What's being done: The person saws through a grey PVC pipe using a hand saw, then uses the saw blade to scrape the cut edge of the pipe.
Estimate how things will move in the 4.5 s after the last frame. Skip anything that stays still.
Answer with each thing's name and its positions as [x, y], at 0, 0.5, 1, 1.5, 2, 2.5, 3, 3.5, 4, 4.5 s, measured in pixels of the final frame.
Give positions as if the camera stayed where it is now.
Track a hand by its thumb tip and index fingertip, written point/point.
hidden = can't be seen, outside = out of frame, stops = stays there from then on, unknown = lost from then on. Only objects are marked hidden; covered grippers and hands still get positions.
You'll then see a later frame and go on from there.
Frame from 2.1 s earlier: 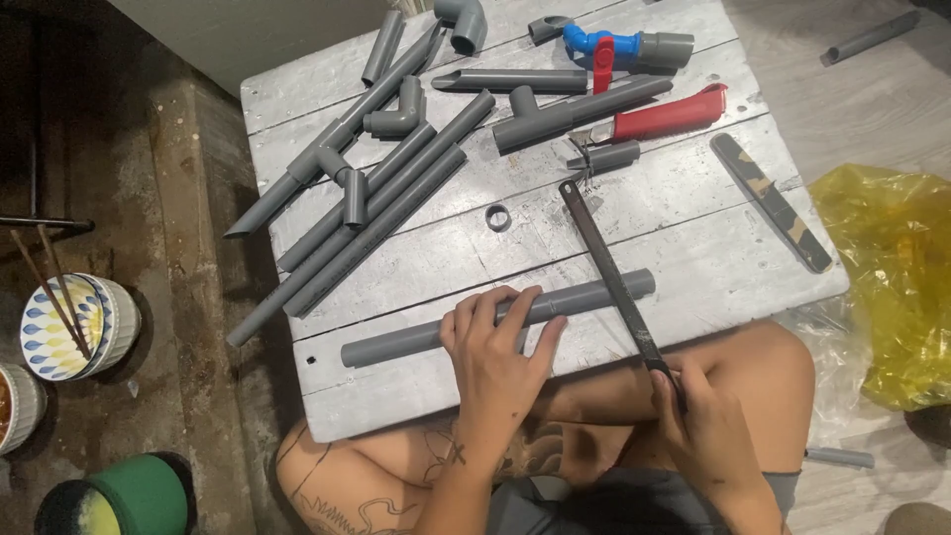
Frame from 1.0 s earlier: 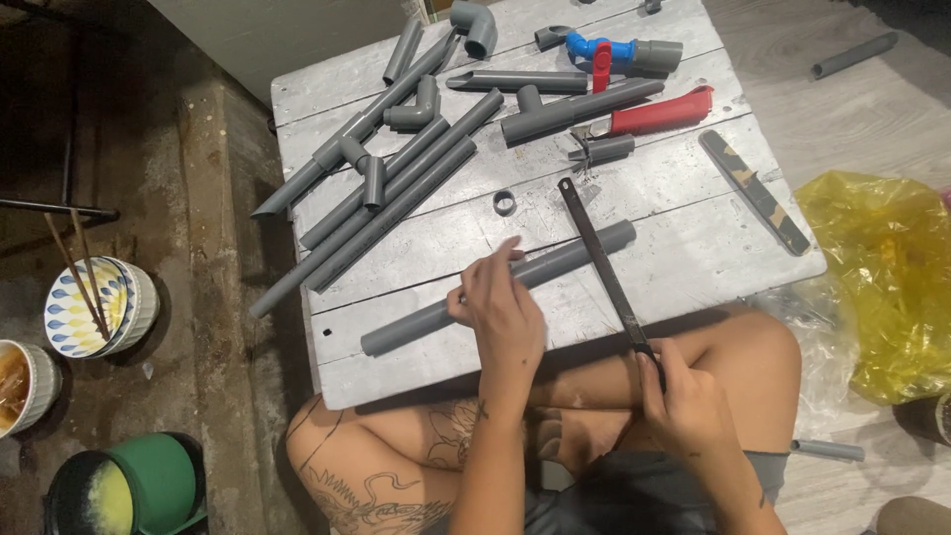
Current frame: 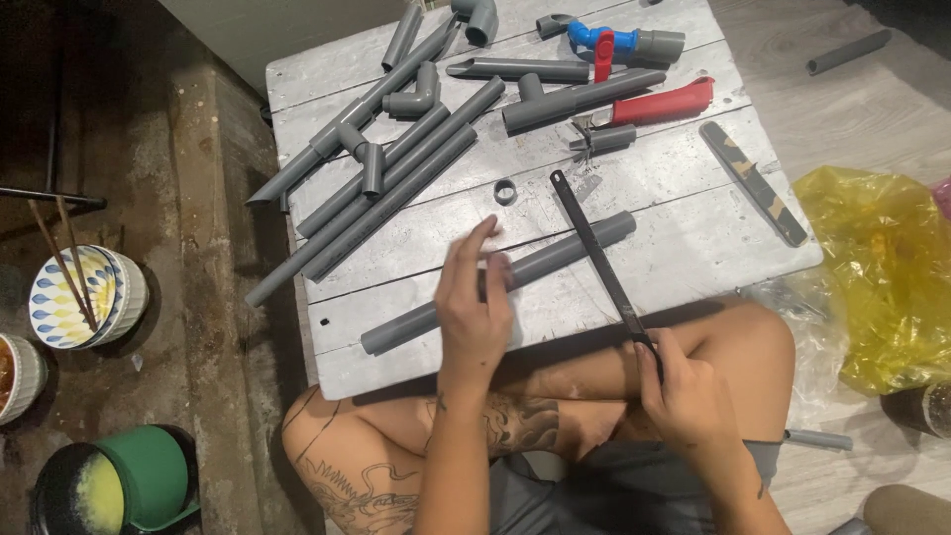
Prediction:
black hacksaw blade: [599, 262] [597, 262] [593, 262] [593, 266] [593, 256] [593, 262] [569, 251] [578, 259] [589, 283] [599, 302]
left hand: [496, 259]/[493, 222] [561, 258]/[546, 251] [473, 230]/[476, 241] [386, 248]/[423, 273] [514, 271]/[514, 253] [533, 278]/[541, 251] [532, 281]/[543, 249] [517, 293]/[546, 251] stops
right hand: [638, 352]/[643, 346] [636, 353]/[643, 348] [637, 353]/[645, 348] [637, 355]/[644, 346] [658, 348]/[653, 328] [642, 356]/[641, 334] [613, 341]/[624, 349] [633, 378]/[626, 367] [670, 421]/[648, 403] [647, 412]/[643, 397]

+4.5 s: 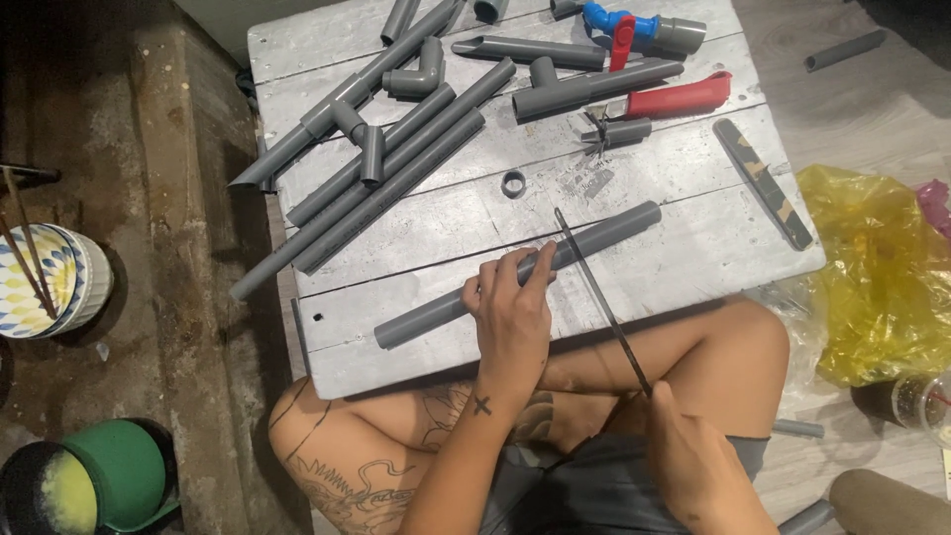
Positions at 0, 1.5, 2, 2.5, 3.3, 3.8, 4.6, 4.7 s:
black hacksaw blade: [603, 302] [556, 229] [559, 236] [572, 247] [605, 298] [584, 254] [597, 276] [571, 225]
left hand: [519, 291]/[552, 247] [528, 286]/[543, 253] [512, 291]/[543, 248] [522, 297]/[554, 253] [520, 299]/[561, 252] [522, 301]/[563, 253] [549, 287]/[562, 259] [548, 287]/[562, 257]
right hand: [650, 414]/[645, 398] [610, 336]/[607, 333] [613, 354]/[607, 357] [612, 350]/[616, 367] [650, 421]/[648, 410] [635, 375]/[630, 377] [640, 403]/[640, 395] [615, 336]/[614, 344]

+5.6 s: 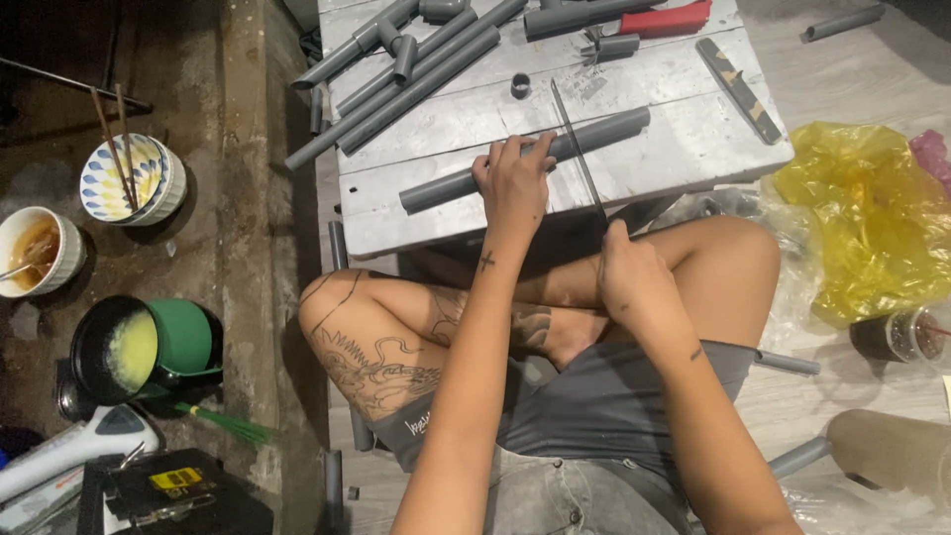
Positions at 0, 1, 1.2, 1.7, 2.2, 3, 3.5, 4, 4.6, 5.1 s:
black hacksaw blade: [581, 155] [584, 172] [563, 116] [567, 125] [571, 136] [587, 179] [566, 124] stops
right hand: [608, 255]/[613, 256] [615, 268]/[616, 267] [592, 208]/[593, 208] [597, 218]/[601, 219] [600, 227]/[603, 228] [611, 283]/[615, 276] [597, 219]/[593, 219] stops

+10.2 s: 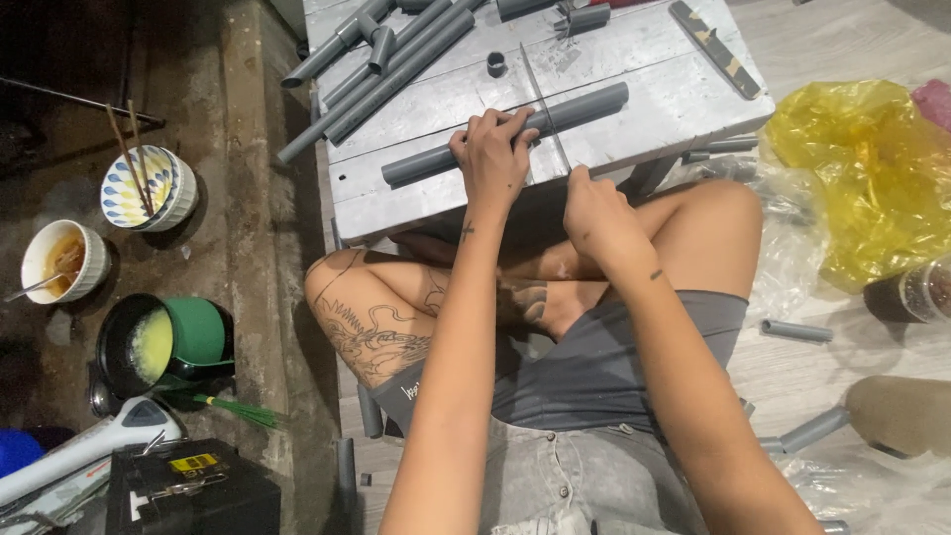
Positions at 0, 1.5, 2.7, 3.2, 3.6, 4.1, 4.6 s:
black hacksaw blade: [547, 110] [547, 104] [553, 133] [553, 129] [549, 116] [554, 128] [552, 126]
right hand: [582, 200]/[583, 204] [577, 194]/[583, 191] [595, 230]/[596, 225] [588, 224]/[592, 222] [585, 203]/[587, 208] [593, 213]/[595, 218] [587, 217]/[593, 217]

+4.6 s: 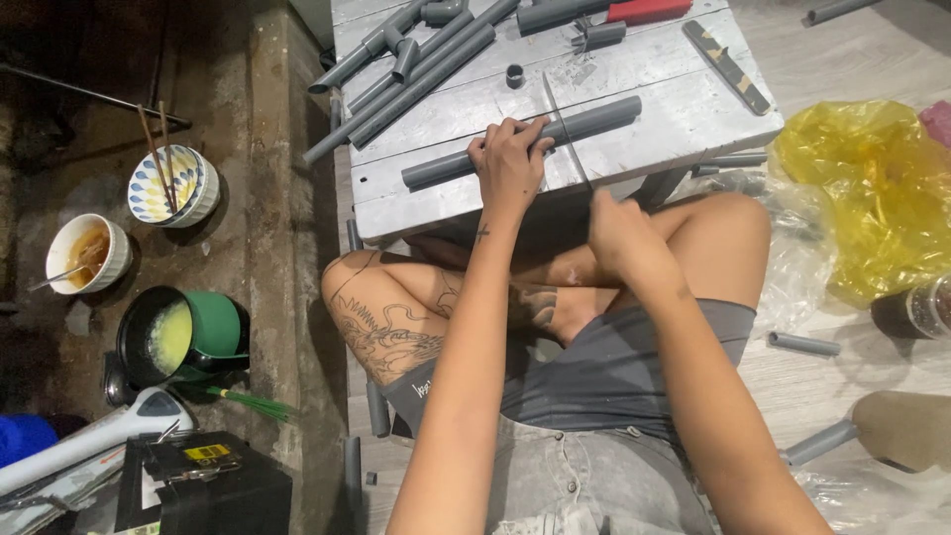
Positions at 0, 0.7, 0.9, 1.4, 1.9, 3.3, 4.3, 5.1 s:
black hacksaw blade: [568, 135] [577, 164] [589, 176] [589, 177] [583, 172] [585, 181] [586, 197] [589, 193]
right hand: [600, 223]/[605, 224] [607, 261]/[618, 253] [604, 250]/[631, 265] [626, 265]/[631, 268] [612, 254]/[620, 263] [617, 260]/[625, 279] [627, 280]/[629, 291] [621, 270]/[622, 278]

